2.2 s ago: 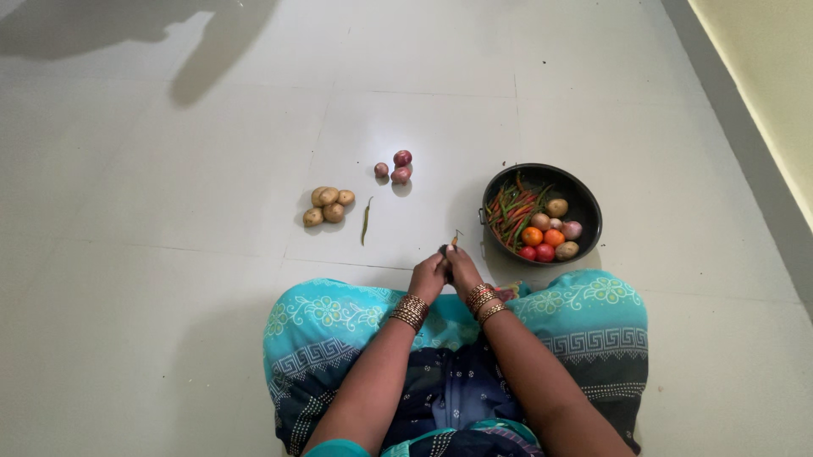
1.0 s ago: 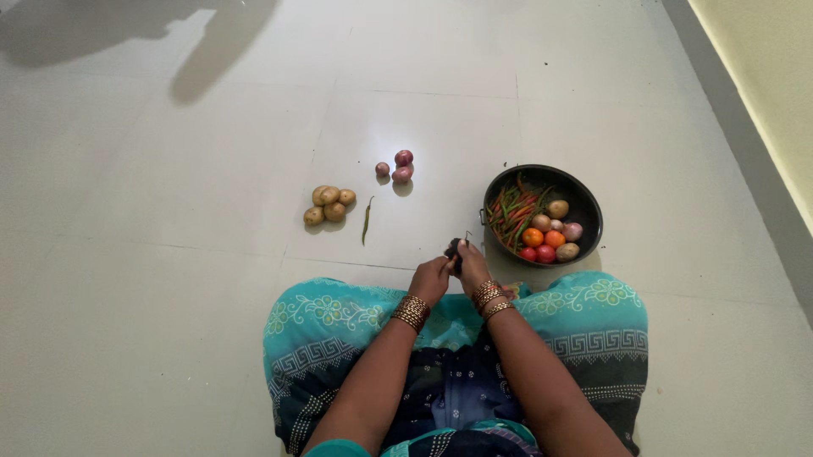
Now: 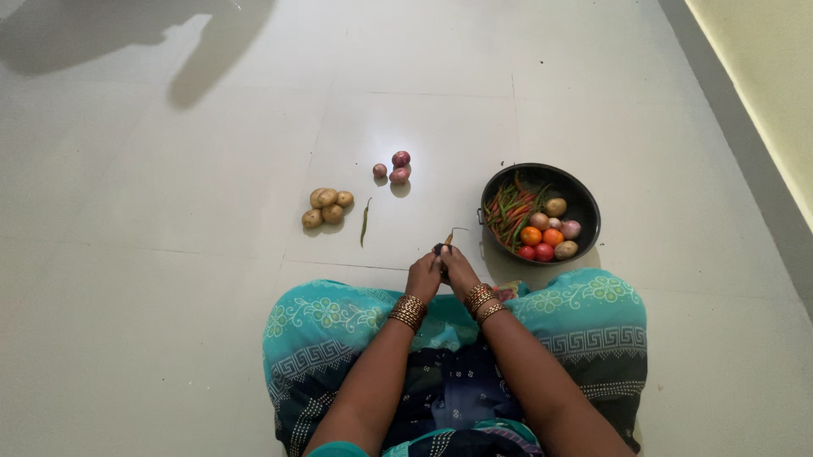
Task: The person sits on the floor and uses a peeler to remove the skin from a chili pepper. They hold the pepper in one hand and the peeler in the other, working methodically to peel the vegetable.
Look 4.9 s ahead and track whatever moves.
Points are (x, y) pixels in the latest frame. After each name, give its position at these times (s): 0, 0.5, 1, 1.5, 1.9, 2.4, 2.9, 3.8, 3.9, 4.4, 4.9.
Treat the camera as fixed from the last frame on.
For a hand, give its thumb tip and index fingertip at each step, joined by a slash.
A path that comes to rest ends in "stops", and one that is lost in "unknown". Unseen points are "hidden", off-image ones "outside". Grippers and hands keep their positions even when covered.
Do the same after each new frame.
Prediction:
left hand: (439, 257)/(440, 263) (451, 264)/(447, 271) (448, 262)/(446, 271) (440, 258)/(443, 270) (453, 263)/(450, 272) (449, 258)/(450, 273) (443, 258)/(445, 268) (450, 261)/(450, 275) (452, 262)/(454, 273) (446, 258)/(447, 271) (443, 258)/(443, 266)
right hand: (446, 248)/(436, 253) (458, 242)/(450, 245) (455, 241)/(446, 247) (447, 246)/(440, 254) (462, 240)/(450, 245) (455, 242)/(444, 247) (447, 247)/(439, 255) (457, 241)/(445, 249) (462, 239)/(450, 247) (452, 242)/(442, 250) (448, 246)/(438, 253)

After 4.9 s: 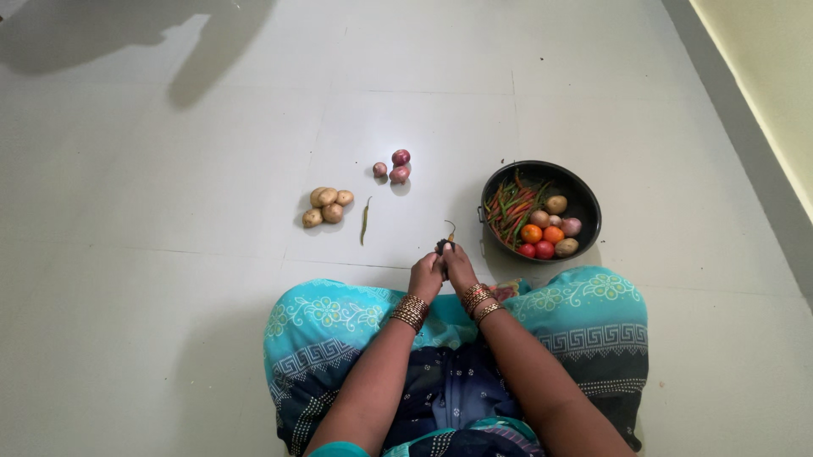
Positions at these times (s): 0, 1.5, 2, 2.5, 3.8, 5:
right hand: (448, 245)/(438, 251) (449, 244)/(439, 251) (460, 235)/(447, 244) (458, 239)/(447, 247) (447, 245)/(438, 254) (463, 237)/(452, 244)

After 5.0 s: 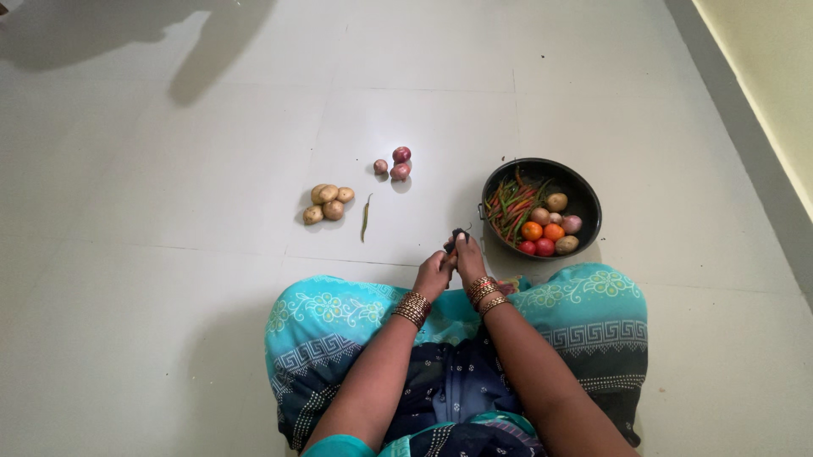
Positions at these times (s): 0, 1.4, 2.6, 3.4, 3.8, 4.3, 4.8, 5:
small dark cloth: (455, 241) (459, 232) (438, 239) (449, 248) (439, 251) stops
left hand: (455, 258)/(452, 268) (476, 330)/(475, 327) (477, 319)/(468, 318) (444, 256)/(448, 264) (437, 260)/(433, 261) stops
right hand: (462, 234)/(451, 241) (467, 223)/(455, 230) (446, 225)/(436, 235) (455, 231)/(446, 229) (440, 243)/(434, 240) (441, 246)/(432, 252) (441, 249)/(433, 249) (445, 242)/(433, 245)

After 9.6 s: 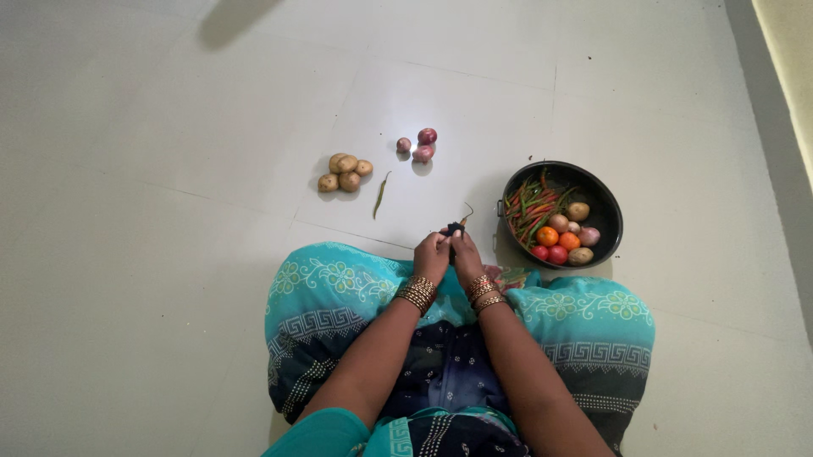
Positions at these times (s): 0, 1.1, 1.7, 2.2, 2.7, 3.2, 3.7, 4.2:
red-orange chili pepper: (457, 231) (464, 203) (467, 203) (462, 199) (465, 202) (461, 196) (462, 200) (463, 209)
small dark cloth: (452, 234) (468, 217) (465, 223) (463, 220) (459, 218) (453, 213) (457, 215) (464, 214)
left hand: (450, 238)/(446, 243) (452, 212)/(447, 212) (462, 219)/(457, 217) (458, 218)/(457, 216) (454, 216)/(454, 215) (450, 210)/(451, 205) (457, 215)/(454, 214) (462, 218)/(461, 215)
right hand: (458, 231)/(443, 232) (472, 206)/(459, 202) (470, 206)/(456, 208) (464, 199)/(448, 204) (462, 199)/(449, 203) (459, 204)/(446, 207) (465, 197)/(452, 205) (474, 198)/(458, 207)

